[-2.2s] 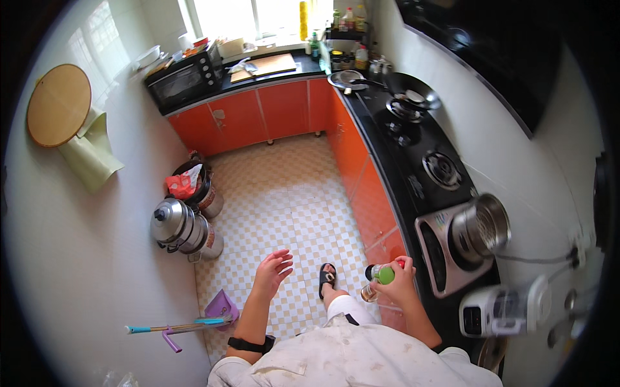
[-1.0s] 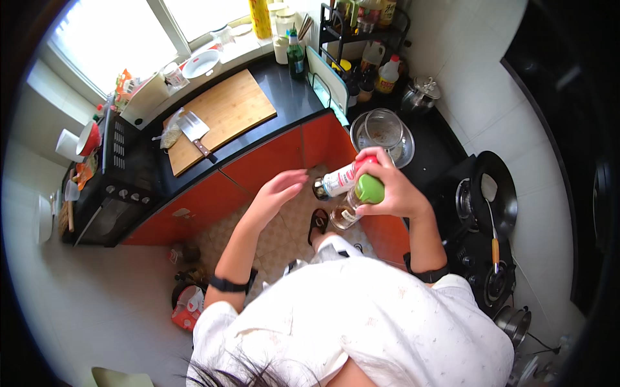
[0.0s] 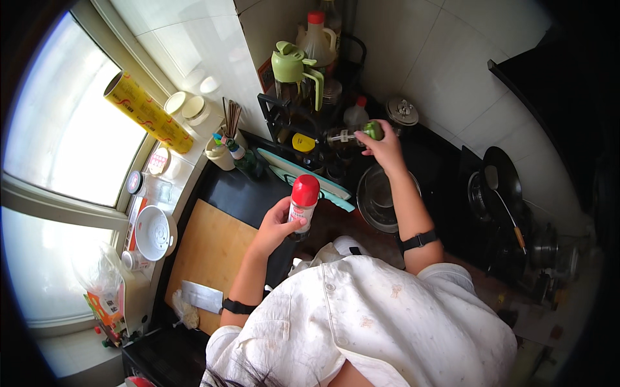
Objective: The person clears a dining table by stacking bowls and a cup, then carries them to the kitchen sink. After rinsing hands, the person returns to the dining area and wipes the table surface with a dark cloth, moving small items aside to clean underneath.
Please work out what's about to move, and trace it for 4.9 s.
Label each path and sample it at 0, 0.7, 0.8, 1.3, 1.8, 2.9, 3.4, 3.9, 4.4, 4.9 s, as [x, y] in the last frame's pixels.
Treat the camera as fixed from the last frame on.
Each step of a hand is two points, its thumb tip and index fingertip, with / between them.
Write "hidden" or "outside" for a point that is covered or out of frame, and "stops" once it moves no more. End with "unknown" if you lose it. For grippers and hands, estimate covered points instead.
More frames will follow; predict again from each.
white-labelled bottle with red cap: [302, 205] [293, 199] [292, 200] [294, 198] [301, 188] [324, 185] [377, 148] [364, 52] [372, 61] [372, 61]
left hand: [306, 221]/[305, 199] [302, 218]/[295, 192] [302, 219]/[293, 193] [303, 217]/[294, 193] [306, 208]/[300, 183] [327, 206]/[321, 179] [339, 195]/[338, 173] [311, 206]/[316, 190] [307, 207]/[311, 193] [376, 259]/[393, 255]
right hand: [356, 132]/[368, 123] [324, 124]/[328, 109] [321, 125]/[325, 110] [319, 125]/[322, 109] [306, 132]/[308, 121] [341, 155]/[342, 140] [375, 151]/[374, 137] [349, 59]/[360, 50] [360, 89]/[382, 71] [426, 270]/[428, 262]

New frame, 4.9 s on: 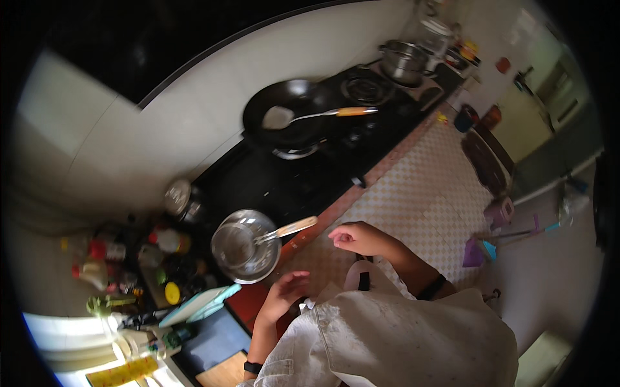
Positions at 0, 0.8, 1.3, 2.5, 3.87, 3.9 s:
round brown colander with lid: hidden [418, 56] [418, 56] [413, 65] [441, 61] [441, 61]
left hand: [302, 294]/[306, 275] [438, 174]/[438, 174] [474, 127]/[475, 129] [406, 95]/[409, 99] [437, 116]/[440, 123] [438, 114]/[442, 120]
right hand: [337, 245]/[331, 237] [463, 191]/[460, 185] [496, 160]/[494, 157] [446, 77]/[442, 78] [431, 57]/[425, 59] [433, 58]/[427, 60]

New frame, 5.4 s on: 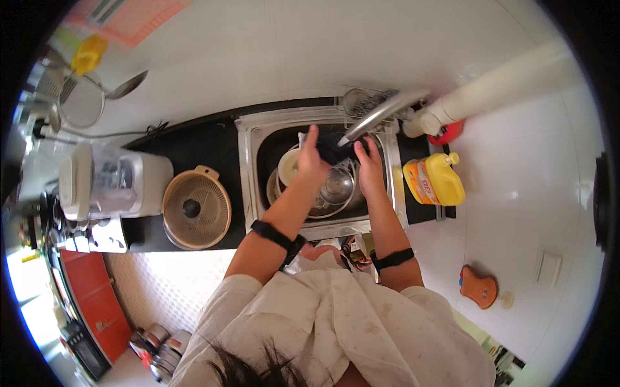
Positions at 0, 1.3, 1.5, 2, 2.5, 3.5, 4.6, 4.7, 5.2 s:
dark navy and brown cloth: [335, 148] [333, 161] [342, 164] [343, 148] [332, 153] hidden [316, 163] [320, 163] [333, 148]
left hand: [311, 125]/[325, 128] [330, 139]/[345, 145] [331, 144]/[345, 145] [320, 127]/[327, 123] [322, 126]/[337, 137] [353, 147]/[358, 153] [320, 125]/[323, 143] [322, 129]/[325, 136] [311, 139]/[317, 115]
right hand: [356, 139]/[357, 136] [338, 142]/[334, 145] [356, 136]/[348, 144] [386, 138]/[373, 138] [323, 153]/[334, 147] [327, 135]/[330, 153] [339, 159]/[349, 152] [336, 156]/[336, 155] [378, 138]/[385, 141]

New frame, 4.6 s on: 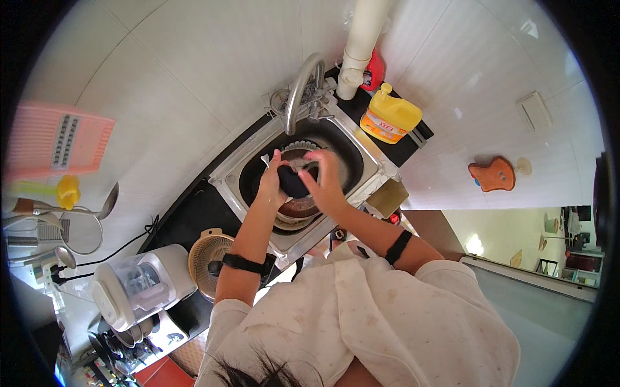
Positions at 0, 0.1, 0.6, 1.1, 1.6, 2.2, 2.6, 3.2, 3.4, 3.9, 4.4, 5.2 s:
dark navy and brown cloth: [293, 181] [294, 179] [293, 162] [303, 139] [335, 202] [466, 259] [495, 249] [528, 205] [535, 190] [541, 156] [542, 128] [541, 95]
left hand: [275, 150]/[287, 161] [277, 152]/[284, 156] [273, 167]/[265, 145] [328, 178]/[338, 171] [310, 206]/[313, 201] [488, 260]/[489, 252] [510, 256]/[518, 254] [534, 210]/[532, 210] [529, 188]/[527, 189] [537, 146]/[535, 145] [541, 114]/[539, 115] [540, 86]/[537, 83]
right hand: [304, 167]/[309, 155] [303, 165]/[303, 164] [319, 130]/[326, 129] [297, 167]/[304, 155] [320, 269]/[319, 251] [485, 248]/[474, 243] [509, 240]/[502, 231] [536, 211]/[534, 202] [546, 194]/[544, 184] [547, 160]/[543, 156] [546, 139]/[544, 139] [547, 102]/[547, 103]

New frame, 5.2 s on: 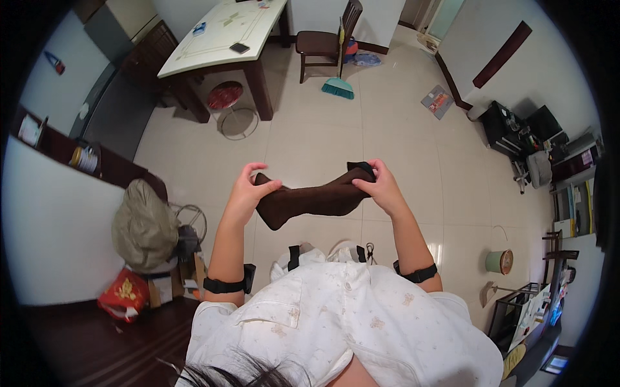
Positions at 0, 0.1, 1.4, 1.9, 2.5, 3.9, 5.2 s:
dark navy and brown cloth: [312, 199] [327, 154] [263, 41] [274, 34] [266, 45] [249, 55] [283, 19]
left hand: [280, 182]/[269, 169] [298, 160]/[285, 145] [254, 49]/[253, 52] [275, 36]/[274, 35] [261, 73]/[261, 75] [250, 60]/[251, 63] [267, 30]/[260, 28]
right hand: [357, 177]/[363, 166] [370, 149]/[374, 145] [271, 31]/[277, 35] [270, 33]/[269, 34] [256, 54]/[261, 41] [253, 60]/[243, 58] [281, 24]/[281, 20]

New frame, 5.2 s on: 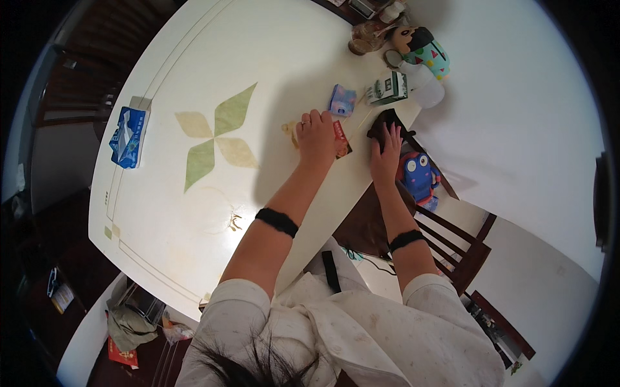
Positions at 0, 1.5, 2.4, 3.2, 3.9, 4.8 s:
dark navy and brown cloth: [388, 130] [318, 152] [329, 170] [316, 113] [316, 156] [226, 242]
small red packet: [339, 139] [228, 249] [228, 250] [221, 241] [232, 258] [224, 312]
left hand: [336, 140]/[327, 123] [240, 240]/[231, 244] [241, 242]/[233, 246] [236, 233]/[228, 238] [245, 245]/[236, 250] [235, 293]/[226, 296]
right hand: [375, 140]/[385, 123] [314, 174]/[299, 150] [328, 192]/[313, 171] [315, 135]/[301, 111] [318, 170]/[308, 152] [231, 251]/[222, 238]

